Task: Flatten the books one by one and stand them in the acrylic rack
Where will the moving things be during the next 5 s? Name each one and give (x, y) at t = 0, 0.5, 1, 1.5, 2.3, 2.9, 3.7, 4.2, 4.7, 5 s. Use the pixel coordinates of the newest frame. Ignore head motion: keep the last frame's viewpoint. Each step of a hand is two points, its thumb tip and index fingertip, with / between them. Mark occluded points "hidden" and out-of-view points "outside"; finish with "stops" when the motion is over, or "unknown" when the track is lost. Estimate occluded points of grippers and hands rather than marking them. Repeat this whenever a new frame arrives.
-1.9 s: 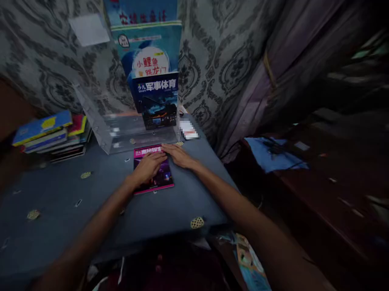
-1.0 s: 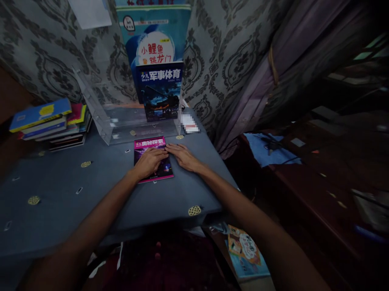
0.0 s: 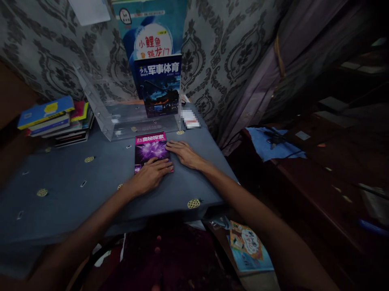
left hand: (163, 172)/(174, 169) (160, 183)/(174, 172) (154, 186)/(164, 174) (134, 190)/(142, 176) (134, 190)/(142, 178) (135, 191)/(143, 178) (136, 191)/(144, 178) (135, 191)/(143, 178) (133, 168)/(138, 161) (139, 152)/(139, 144)
right hand: (178, 154)/(163, 148) (184, 172)/(167, 165) (186, 179)/(169, 172) (183, 178)/(168, 173) (152, 191)/(142, 178) (137, 154)/(131, 149) unknown

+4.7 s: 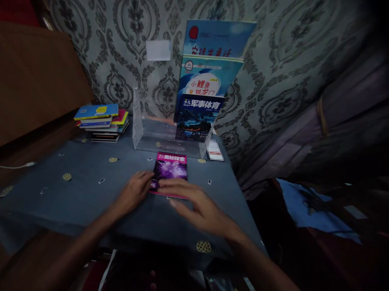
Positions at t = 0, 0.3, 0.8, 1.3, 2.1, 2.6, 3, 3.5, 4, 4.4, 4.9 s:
pink and purple book: (170, 174) (169, 174) (171, 171) (178, 168) (176, 167) (193, 134) (204, 104) (201, 112) (195, 120) stops
left hand: (150, 181)/(156, 176) (159, 166)/(160, 159) (164, 161)/(163, 161) (167, 146)/(170, 154) (164, 164)/(166, 161) (178, 133)/(179, 130) (187, 103)/(189, 101) (184, 110)/(186, 108) (179, 122)/(177, 119) stops
right hand: (175, 206)/(160, 194) (167, 183)/(171, 169) (171, 177)/(175, 163) (196, 159)/(189, 154) (193, 162)/(185, 163) (209, 133)/(205, 140) (223, 102)/(216, 110) (216, 110)/(210, 114) (212, 125)/(212, 118) stops

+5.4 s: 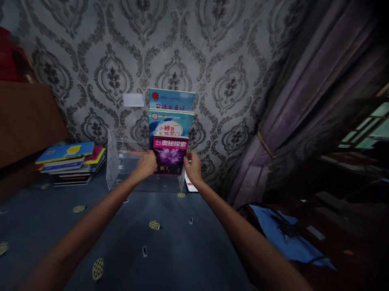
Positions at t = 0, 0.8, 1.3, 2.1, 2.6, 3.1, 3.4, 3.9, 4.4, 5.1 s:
blue book with yellow label: (68, 152) (68, 152) (68, 152) (68, 152) (68, 152) (68, 152) (66, 152) (66, 153) (65, 177) (74, 226)
left hand: (152, 159)/(153, 157) (153, 158)/(152, 157) (154, 157)/(152, 155) (154, 159)/(152, 156) (154, 161)/(152, 158) (117, 170)/(123, 164) (84, 159)/(79, 152) (84, 157)/(82, 156) (42, 205)/(58, 194) (63, 226)/(62, 213)
right hand: (185, 157)/(183, 154) (184, 157)/(184, 152) (184, 156)/(184, 152) (186, 160)/(185, 157) (183, 171)/(184, 167) (168, 201)/(169, 198) (166, 202)/(167, 200) (166, 202)/(166, 201) (165, 203)/(165, 202) (166, 205)/(164, 203)

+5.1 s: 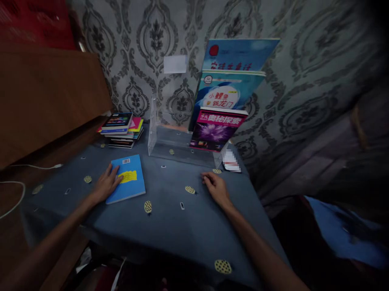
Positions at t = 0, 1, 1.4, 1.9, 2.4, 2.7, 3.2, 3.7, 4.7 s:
blue book with yellow label: (126, 178) (185, 197) (185, 197) (185, 198) (183, 194) (186, 193) stops
left hand: (121, 176)/(118, 167) (175, 181)/(178, 173) (176, 180)/(179, 173) (176, 180)/(178, 174) (179, 179)/(181, 172) (182, 177)/(184, 170) (198, 199)/(208, 197) (197, 223)/(213, 229) (171, 170)/(179, 166)
right hand: (203, 177)/(200, 175) (183, 183)/(177, 173) (179, 181)/(174, 170) (198, 183)/(195, 172) (204, 180)/(198, 171) (201, 178)/(196, 167) (201, 178)/(196, 167) (199, 180)/(196, 167) (164, 207)/(158, 199)

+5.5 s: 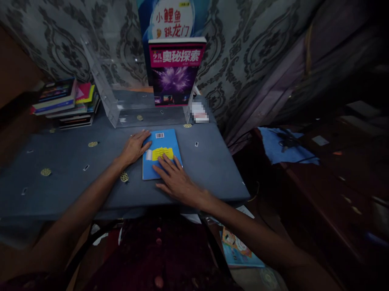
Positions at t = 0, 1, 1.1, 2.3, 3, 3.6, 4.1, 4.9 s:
blue book with yellow label: (162, 154) (144, 156) (144, 155) (145, 155) (146, 155) (148, 147) (151, 144) (152, 143)
left hand: (151, 142)/(152, 134) (169, 152)/(165, 147) (171, 151)/(166, 149) (170, 147)/(164, 149) (152, 175)/(159, 157) (156, 169)/(160, 156) (162, 163)/(165, 153) (160, 161)/(164, 154)
right hand: (155, 185)/(150, 167) (184, 128)/(178, 130) (184, 128)/(178, 128) (186, 129)/(178, 128) (175, 147)/(171, 146) (163, 133)/(162, 130) (164, 134)/(160, 129) (166, 149)/(161, 143)

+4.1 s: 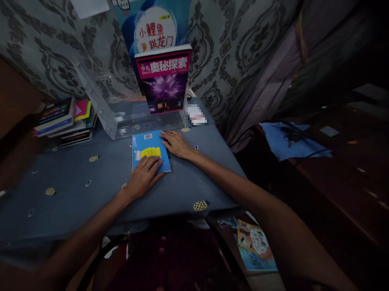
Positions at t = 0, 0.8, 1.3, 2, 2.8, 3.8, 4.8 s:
left hand: (163, 172)/(165, 161) (160, 170)/(164, 162) (160, 169)/(164, 162) (162, 178)/(168, 168) (159, 151)/(164, 144) (138, 151)/(138, 141) (163, 181)/(171, 173)
right hand: (162, 142)/(157, 137) (165, 157)/(160, 151) (163, 159)/(161, 150) (166, 174)/(159, 150) stops

